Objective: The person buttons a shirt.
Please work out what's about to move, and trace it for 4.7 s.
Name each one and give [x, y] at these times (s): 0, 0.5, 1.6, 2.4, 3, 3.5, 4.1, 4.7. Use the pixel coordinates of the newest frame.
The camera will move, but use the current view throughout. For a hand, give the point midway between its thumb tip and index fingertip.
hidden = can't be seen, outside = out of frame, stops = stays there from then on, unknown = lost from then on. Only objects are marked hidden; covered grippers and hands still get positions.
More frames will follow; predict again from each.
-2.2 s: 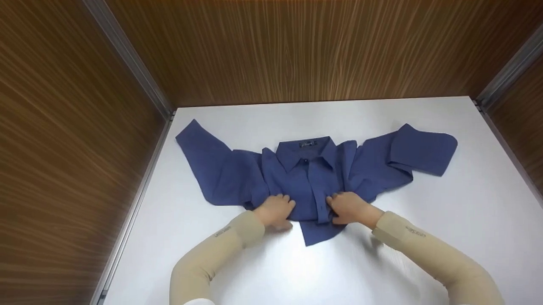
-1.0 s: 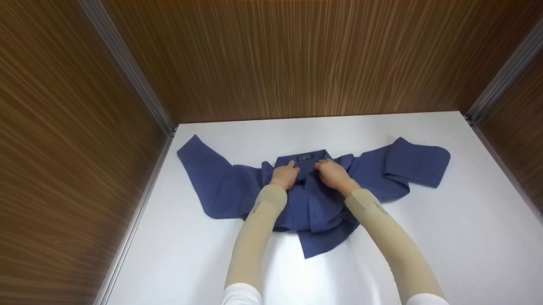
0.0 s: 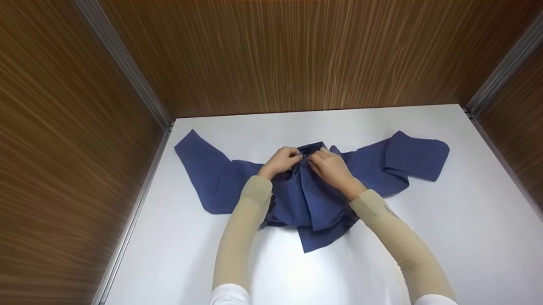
left hand: [306, 157] [310, 160] [315, 165] [315, 166] [310, 162] [311, 165] [311, 166] [314, 168]

